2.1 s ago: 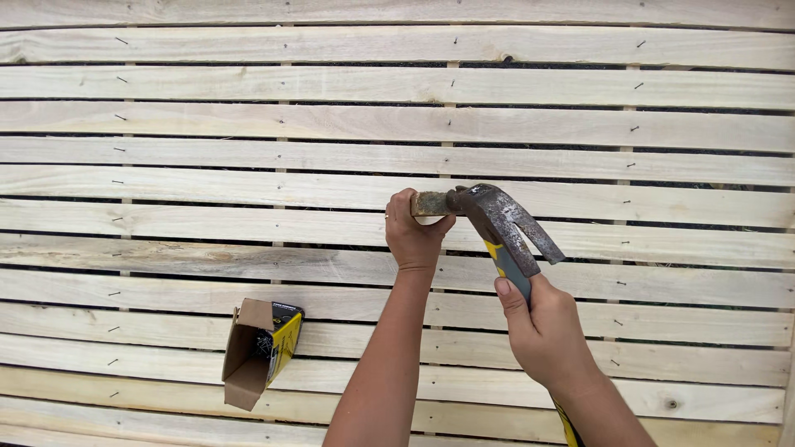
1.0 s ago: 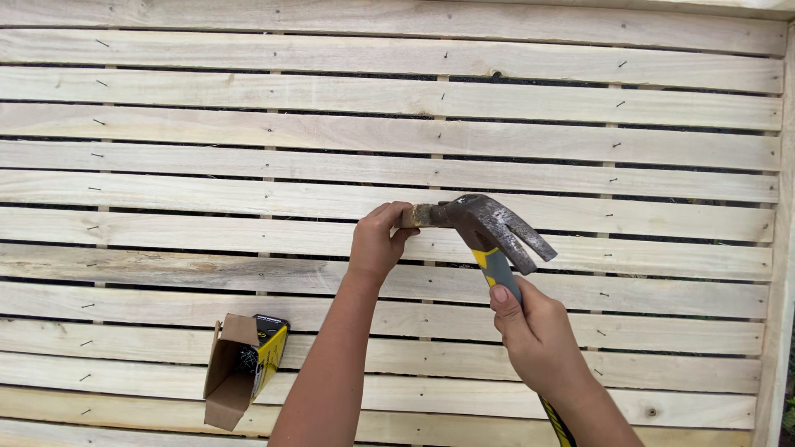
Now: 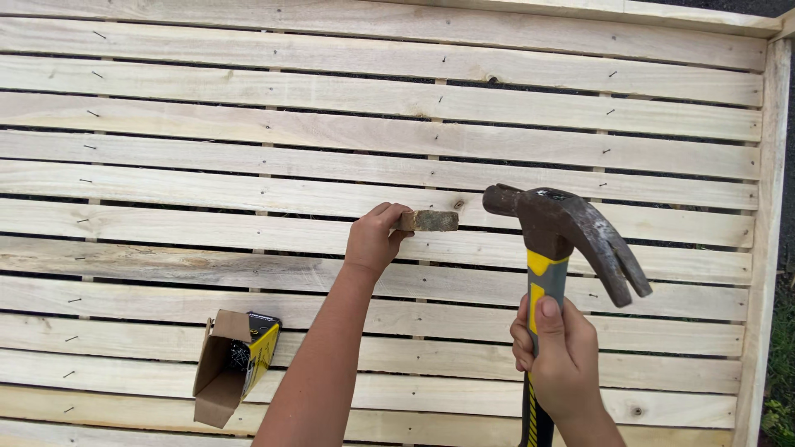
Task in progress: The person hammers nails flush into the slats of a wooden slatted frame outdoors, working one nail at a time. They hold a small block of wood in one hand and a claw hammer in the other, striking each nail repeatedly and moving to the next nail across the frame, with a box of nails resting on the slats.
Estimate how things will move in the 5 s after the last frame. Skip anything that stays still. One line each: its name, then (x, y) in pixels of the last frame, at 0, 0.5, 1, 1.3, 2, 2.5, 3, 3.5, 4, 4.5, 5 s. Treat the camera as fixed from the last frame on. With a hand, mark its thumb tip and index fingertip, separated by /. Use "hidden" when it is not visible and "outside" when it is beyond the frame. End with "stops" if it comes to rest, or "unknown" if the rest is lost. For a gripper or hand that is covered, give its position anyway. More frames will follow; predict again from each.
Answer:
claw hammer with yellow and grey handle: (545, 283) (531, 298) (480, 303) (478, 292) (473, 293) (500, 307) (512, 297) (466, 284) (467, 268) (490, 279) (479, 292)
left hand: (410, 230)/(408, 213) (410, 228)/(409, 212) (398, 242)/(383, 215) (392, 281)/(389, 253) (378, 284)/(393, 247) (405, 238)/(386, 203) (408, 226)/(403, 207) (377, 264)/(385, 233) (375, 264)/(388, 232) stops
right hand: (545, 303)/(518, 320) (528, 311)/(508, 333) (484, 306)/(467, 327) (486, 294)/(465, 312) (474, 300)/(461, 320) (506, 316)/(482, 328) (503, 311)/(486, 327) (467, 298)/(472, 308) (470, 287)/(473, 305) (478, 287)/(479, 301) (466, 293)/(470, 302)

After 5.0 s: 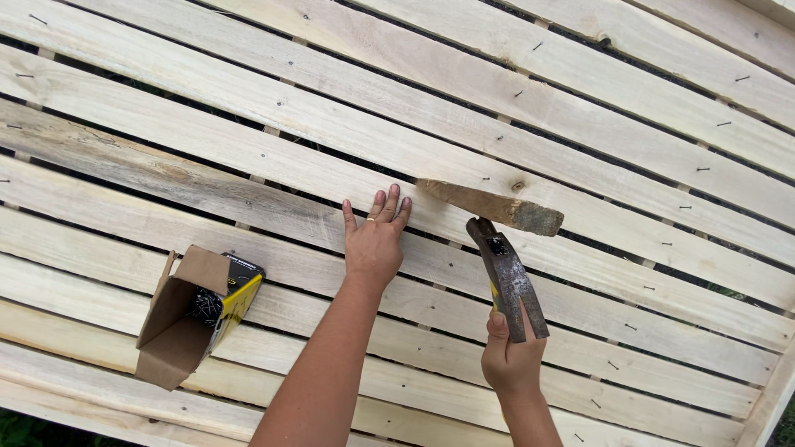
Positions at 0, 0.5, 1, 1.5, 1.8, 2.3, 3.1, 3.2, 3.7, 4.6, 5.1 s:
claw hammer with yellow and grey handle: (506, 296) (483, 274) (491, 291) (539, 375) (575, 356) (503, 333) (491, 364) (501, 374) (508, 394) outside outside
tapered wooden block: (492, 207) (492, 207) (492, 214) (475, 212) (498, 238) (420, 189) (358, 183) (368, 189) (380, 382) outside outside
left hand: (382, 235)/(409, 201) (379, 238)/(407, 200) (461, 222)/(471, 191) (438, 217)/(444, 194) (449, 241)/(450, 206) (347, 183)/(306, 133) (331, 192)/(333, 181) (325, 198)/(325, 189) (374, 331)/(365, 320) outside outside
right hand: (491, 294)/(490, 303) (483, 289)/(478, 308) (493, 300)/(474, 326) (542, 375)/(512, 392) (587, 347)/(549, 344) (520, 328)/(486, 335) (510, 352)/(475, 368) (520, 364)/(485, 377) (518, 388)/(491, 402) outside outside

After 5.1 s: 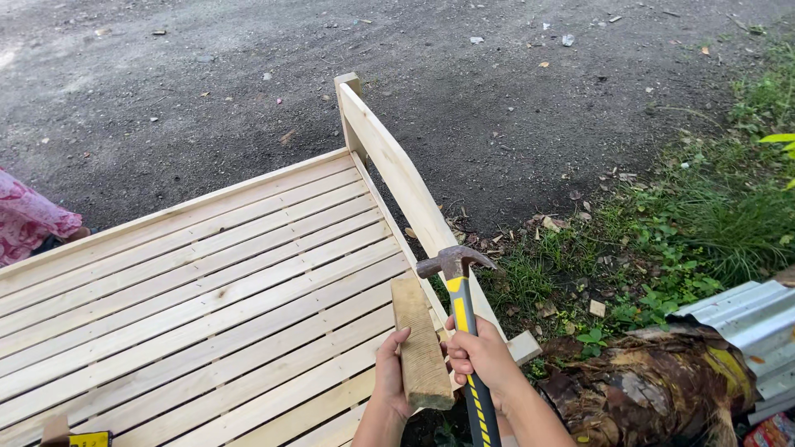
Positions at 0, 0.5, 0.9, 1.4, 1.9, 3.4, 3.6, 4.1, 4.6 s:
claw hammer with yellow and grey handle: (462, 310) (485, 216) (455, 210) (432, 145) (343, 114) (229, 65) (217, 83) (136, 121) (56, 207)
tapered wooden block: (420, 341) (459, 233) (460, 245) (424, 183) (335, 130) (257, 102) (240, 120) (162, 141) (164, 224)
left hand: (404, 330)/(436, 339) (460, 234)/(462, 228) (444, 227)/(468, 223) (416, 178)/(417, 180) (339, 121)/(330, 131) (245, 95)/(251, 108) (229, 113)/(233, 125) (166, 129)/(160, 152) (161, 211)/(166, 230)
right hand: (450, 336)/(448, 325) (483, 239)/(478, 234) (463, 232)/(459, 229) (441, 162)/(437, 161) (357, 128)/(349, 125) (247, 66)/(243, 70) (237, 83)/(233, 86) (160, 120)/(154, 125) (82, 196)/(79, 202)

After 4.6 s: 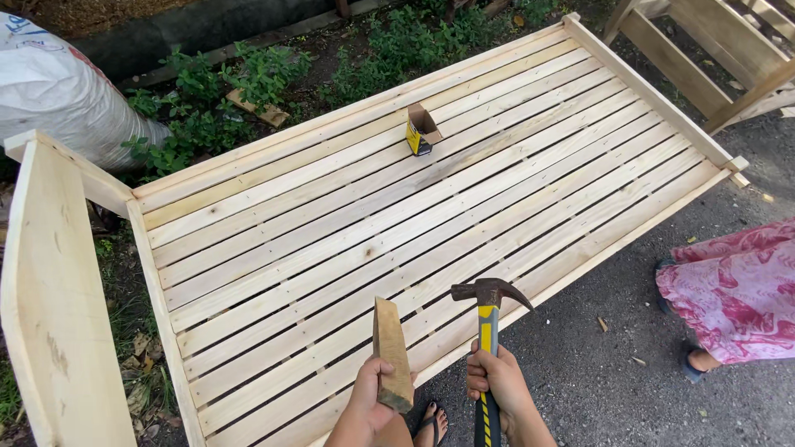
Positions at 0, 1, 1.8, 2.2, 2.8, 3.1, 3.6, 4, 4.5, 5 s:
claw hammer with yellow and grey handle: (488, 335) (441, 260) (423, 269) (383, 267) (379, 268) (376, 266) (435, 268) (412, 266) (400, 249) (408, 248)
tapered wooden block: (391, 354) (346, 274) (350, 255) (355, 246) (352, 246) (350, 248) (350, 249) (353, 239) (352, 230) (349, 228)
left hand: (390, 365)/(396, 353) (353, 281)/(343, 292) (356, 263)/(336, 261) (346, 256)/(347, 241) (347, 255)/(341, 243) (344, 257)/(338, 245) (353, 255)/(341, 245) (356, 244)/(343, 236) (355, 234)/(341, 227) (353, 234)/(339, 227)
right hand: (471, 358)/(473, 351) (433, 273)/(434, 273) (420, 280)/(430, 286) (387, 273)/(396, 274) (379, 272)/(388, 275) (379, 272)/(390, 279) (431, 271)/(433, 289) (406, 267)/(414, 282) (401, 258)/(409, 267) (402, 257)/(407, 267)

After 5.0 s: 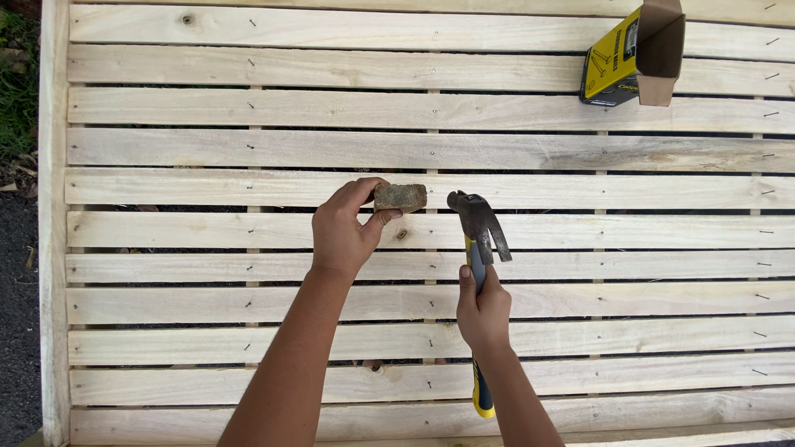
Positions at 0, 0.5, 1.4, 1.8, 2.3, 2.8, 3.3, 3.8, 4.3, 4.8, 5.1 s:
claw hammer with yellow and grey handle: (476, 258) (463, 273) (483, 323) (479, 322) (466, 365) (410, 382) (404, 370) (412, 378) (423, 374) (479, 325) (493, 332)
tapered wooden block: (400, 196) (397, 197) (471, 95) (397, 242) (389, 267) (391, 272) (387, 272) (389, 270) (386, 273) (398, 268) (400, 260)
left hand: (402, 211)/(384, 186) (401, 209)/(383, 183) (472, 144)/(458, 105) (403, 256)/(398, 232) (391, 279)/(395, 255) (380, 292)/(388, 264) (384, 288)/(391, 261) (381, 282)/(391, 259) (381, 283)/(391, 260) (402, 277)/(402, 252) (399, 273)/(401, 246)
right hand: (459, 271)/(458, 283) (444, 267)/(451, 276) (469, 325)/(468, 351) (466, 328)/(465, 354) (456, 379)/(452, 385) (409, 397)/(415, 387) (408, 398)/(414, 397) (416, 390)/(416, 386) (423, 392)/(422, 386) (479, 336)/(475, 356) (481, 336)/(472, 350)

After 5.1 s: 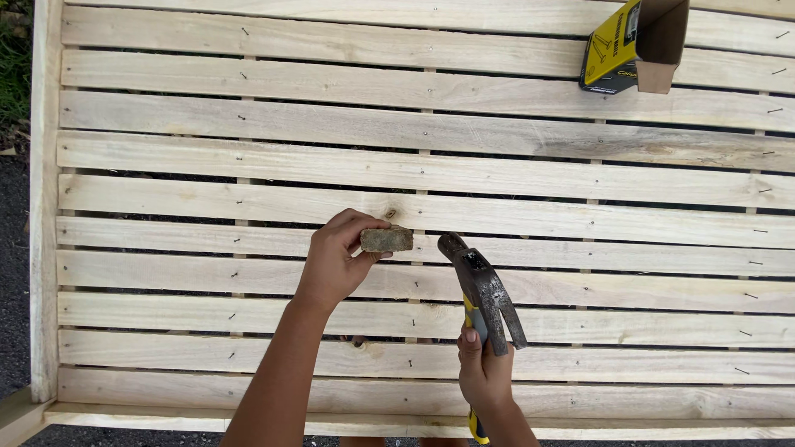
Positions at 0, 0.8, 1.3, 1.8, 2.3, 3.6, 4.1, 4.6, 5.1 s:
claw hammer with yellow and grey handle: (477, 317) (496, 290) (473, 303) (441, 283) (499, 333) (369, 397) (368, 416) (375, 375) (378, 379)
tapered wooden block: (386, 240) (387, 236) (380, 235) (366, 225) (403, 243) (369, 281) stops
left hand: (385, 252)/(389, 226) (389, 249)/(389, 220) (385, 248)/(383, 221) (377, 239)/(375, 213) (411, 264)/(407, 234) (358, 284)/(367, 269) stops
right hand: (465, 320)/(456, 334) (471, 296)/(459, 310) (452, 289)/(449, 298) (435, 291)/(440, 302) (502, 330)/(481, 356) (365, 414)/(376, 421) (366, 410)/(378, 402) (373, 400)/(384, 406) (378, 401)/(385, 406)

